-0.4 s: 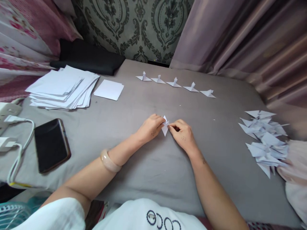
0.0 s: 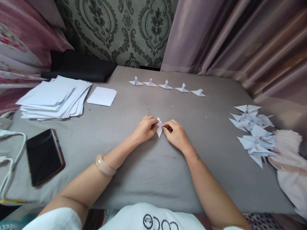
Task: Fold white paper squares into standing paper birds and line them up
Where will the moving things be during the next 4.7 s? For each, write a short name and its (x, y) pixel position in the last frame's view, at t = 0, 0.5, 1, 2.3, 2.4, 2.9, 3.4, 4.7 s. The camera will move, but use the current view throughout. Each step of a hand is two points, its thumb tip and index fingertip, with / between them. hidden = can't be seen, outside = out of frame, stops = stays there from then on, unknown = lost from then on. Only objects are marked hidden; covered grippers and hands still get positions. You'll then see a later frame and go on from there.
right hand: (164, 128)/(162, 128) (170, 128)/(167, 123) (167, 128)/(166, 126) (162, 126)/(160, 127) (160, 124)/(160, 128) (160, 121)/(163, 127) (160, 123)/(164, 128) (163, 125)/(165, 128)

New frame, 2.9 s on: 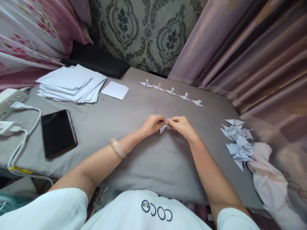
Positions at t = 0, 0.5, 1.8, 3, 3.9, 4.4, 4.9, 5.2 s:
white paper bird: (164, 126) (164, 126) (165, 126) (165, 125) (165, 126) (165, 125) (165, 124) (163, 120)
left hand: (165, 123)/(166, 124) (166, 123)/(166, 124) (166, 124)/(167, 125) (167, 122)/(166, 122) (168, 122)/(166, 123) (167, 122)/(166, 121) (162, 123)/(162, 124) (162, 123)/(160, 122)
right hand: (167, 119)/(167, 125) (166, 121)/(168, 126) (168, 123)/(169, 126) (169, 125)/(168, 121) (169, 123)/(167, 124) (169, 122)/(167, 123) (174, 126)/(172, 123) (168, 126)/(164, 124)

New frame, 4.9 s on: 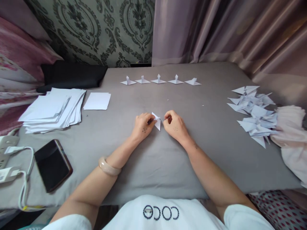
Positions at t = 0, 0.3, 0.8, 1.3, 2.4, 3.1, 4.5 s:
left hand: (155, 121)/(154, 122) (154, 121)/(151, 121) (145, 121)/(150, 118) (153, 121)/(155, 120) (152, 121)/(155, 119) (152, 119)/(156, 120) (155, 120)/(157, 121)
right hand: (168, 120)/(165, 118) (161, 123)/(156, 122) (156, 121)/(155, 121) (159, 121)/(157, 119) (157, 121)/(157, 121) (154, 117)/(155, 122) (157, 119)/(156, 121)

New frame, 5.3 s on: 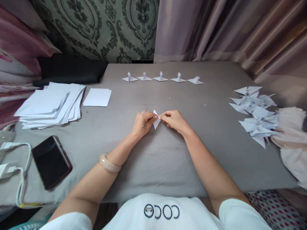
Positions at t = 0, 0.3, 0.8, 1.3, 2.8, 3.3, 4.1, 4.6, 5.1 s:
white paper bird: (156, 119) (157, 119) (157, 119) (147, 113) (153, 111) (192, 84) (189, 85) stops
left hand: (156, 118)/(159, 119) (157, 118)/(159, 119) (156, 117)/(159, 119) (145, 110)/(146, 110) (143, 114)/(148, 112) (142, 113)/(147, 110) (142, 113)/(147, 111) (141, 112)/(145, 110) (141, 112)/(143, 110)
right hand: (160, 117)/(160, 120) (160, 117)/(161, 120) (161, 116)/(162, 120) (163, 112)/(162, 116) (156, 114)/(156, 114) (191, 87)/(191, 90) (187, 89)/(190, 88) (185, 106)/(186, 104) (203, 104)/(207, 100)

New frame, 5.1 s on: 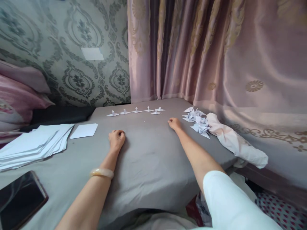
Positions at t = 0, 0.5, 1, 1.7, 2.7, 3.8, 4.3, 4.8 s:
left hand: (122, 133)/(125, 133) (121, 132)/(124, 131) (122, 133)/(124, 131) (121, 133)/(123, 132) (123, 136)/(125, 139) (96, 129)/(88, 130) (82, 126)/(82, 129) (85, 128)/(85, 131)
right hand: (166, 121)/(168, 118) (153, 120)/(155, 118) (142, 122)/(144, 119) (159, 133)/(159, 135) (203, 171)/(206, 176) (133, 142)/(130, 142) stops

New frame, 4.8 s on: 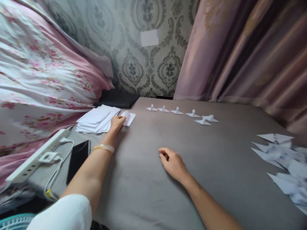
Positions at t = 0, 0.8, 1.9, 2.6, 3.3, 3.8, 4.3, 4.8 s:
white paper square: (126, 118) (165, 127) (170, 145) (172, 151) stops
left hand: (125, 118)/(126, 120) (155, 128)/(158, 124) (165, 143)/(161, 143) (163, 147)/(159, 153) (163, 148)/(159, 151) stops
right hand: (162, 155)/(158, 152) (189, 134)/(176, 136) (181, 155)/(175, 153) (181, 156)/(182, 164) stops

